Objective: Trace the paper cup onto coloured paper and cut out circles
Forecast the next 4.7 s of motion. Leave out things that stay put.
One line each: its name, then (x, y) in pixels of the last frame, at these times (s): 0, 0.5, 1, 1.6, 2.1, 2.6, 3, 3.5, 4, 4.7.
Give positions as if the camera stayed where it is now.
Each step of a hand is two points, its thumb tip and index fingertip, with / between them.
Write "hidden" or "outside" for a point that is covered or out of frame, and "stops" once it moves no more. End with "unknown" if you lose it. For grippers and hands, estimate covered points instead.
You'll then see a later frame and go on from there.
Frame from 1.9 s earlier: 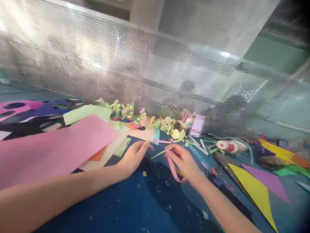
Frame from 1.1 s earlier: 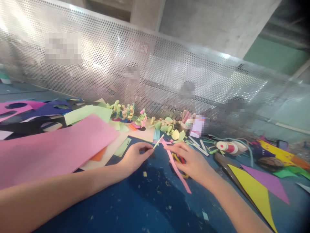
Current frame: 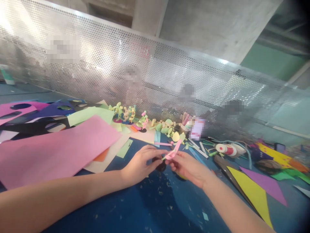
green stick with pink paper strip: (171, 154) (165, 148) (164, 150) (163, 148) (165, 150) (168, 158) (170, 161) (170, 164) (171, 163) (162, 148)
left hand: (161, 161)/(168, 152) (159, 157)/(162, 154) (160, 157)/(164, 153) (159, 158)/(162, 149) (160, 159)/(163, 147) (163, 164)/(167, 149) (165, 168)/(169, 153) (165, 172)/(171, 155) (166, 173)/(171, 154) (161, 157)/(162, 152)
right hand: (166, 153)/(165, 159) (171, 156)/(168, 146) (165, 158)/(162, 155) (170, 157)/(169, 156) (171, 159)/(169, 158) (169, 162)/(167, 155) (171, 163)/(166, 147) (171, 165)/(166, 159) (170, 164)/(166, 163) (174, 159)/(173, 159)

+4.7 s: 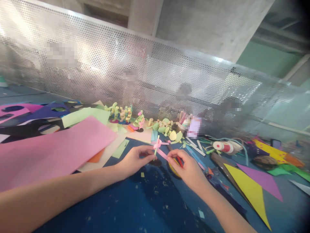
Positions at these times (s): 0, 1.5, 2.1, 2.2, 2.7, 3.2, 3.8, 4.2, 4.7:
dark blue glue gun: (217, 185) (218, 186) (217, 171) (204, 170) (183, 160) (182, 158) (181, 161) (181, 160) (212, 166)
left hand: (156, 156)/(158, 151) (156, 156)/(157, 156) (156, 157)/(158, 154) (157, 158)/(159, 157) (158, 159)/(159, 159) (158, 158)/(160, 158) (158, 159)/(160, 157) (158, 159)/(161, 156) (156, 157)/(158, 154)
right hand: (170, 158)/(169, 158) (220, 192)/(224, 187) (216, 188)/(211, 186) (202, 183)/(201, 197) (184, 168)/(188, 189) (183, 169)/(184, 183) (184, 169)/(183, 181) (183, 169)/(183, 180) (209, 176)/(208, 187)

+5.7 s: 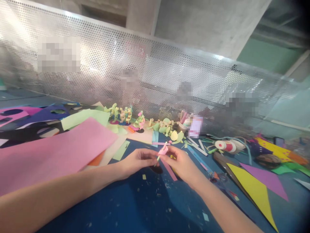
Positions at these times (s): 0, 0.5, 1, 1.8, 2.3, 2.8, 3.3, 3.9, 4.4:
green stick with pink paper strip: (163, 152) (162, 153) (160, 151) (163, 176) (138, 193) (166, 177) (160, 161) (161, 164) (159, 157)
left hand: (158, 162)/(162, 158) (159, 164)/(158, 162) (158, 157)/(158, 160) (157, 171)/(161, 169) (155, 172)/(160, 173) (158, 176)/(165, 178) (160, 175)/(161, 160) (160, 177)/(163, 168) (159, 170)/(160, 161)
right hand: (160, 154)/(159, 153) (159, 156)/(160, 155) (171, 161)/(170, 157) (163, 169)/(162, 172) (152, 187)/(150, 193) (165, 170)/(163, 167) (165, 163)/(165, 162) (164, 159)/(161, 159) (167, 164)/(163, 162)

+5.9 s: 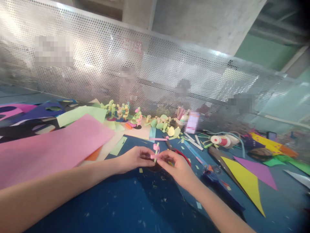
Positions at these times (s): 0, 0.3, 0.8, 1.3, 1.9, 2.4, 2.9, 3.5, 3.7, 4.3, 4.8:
green stick with pink paper strip: (156, 153) (156, 153) (164, 147) (163, 148) (161, 151) (156, 154) (162, 148) (160, 146) (160, 146) (160, 146) (162, 147)
left hand: (156, 165)/(157, 161) (156, 165)/(156, 164) (155, 155)/(158, 150) (156, 159)/(159, 155) (156, 155)/(156, 151) (157, 156)/(155, 158) (158, 160)/(156, 152) (156, 157)/(155, 148) (156, 158)/(156, 148) (156, 158)/(157, 147) (156, 162)/(158, 150)
right hand: (158, 160)/(157, 160) (158, 160)/(156, 160) (163, 152)/(161, 150) (161, 153)/(160, 154) (157, 157)/(157, 158) (153, 163)/(155, 165) (161, 153)/(161, 155) (162, 153)/(161, 153) (163, 154)/(162, 154) (165, 154)/(165, 152) (163, 154)/(161, 154)

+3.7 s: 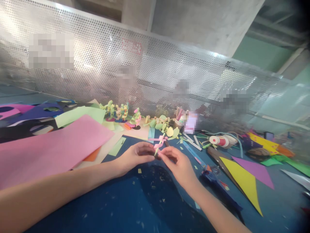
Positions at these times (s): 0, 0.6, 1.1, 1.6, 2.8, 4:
left hand: (155, 158)/(155, 149) (155, 158)/(156, 147) (155, 162)/(157, 150) (156, 164)/(159, 151) (155, 165)/(156, 157) (154, 160)/(155, 154)

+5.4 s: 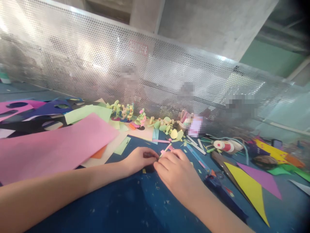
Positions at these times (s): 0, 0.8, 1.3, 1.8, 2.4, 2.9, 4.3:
green stick with pink paper strip: (166, 150) (169, 169) (164, 150) (158, 148) (160, 149) (163, 147) (158, 130)
left hand: (157, 161)/(159, 159) (159, 160)/(154, 150) (158, 155)/(158, 155) (157, 156)/(157, 155) (158, 156)/(157, 156) (157, 158)/(159, 155) (156, 141)/(156, 138)
right hand: (163, 166)/(159, 170) (162, 158)/(161, 157) (164, 155)/(163, 154) (162, 155)/(162, 155) (160, 157)/(161, 156) (159, 156)/(159, 157) (224, 199)/(231, 197)

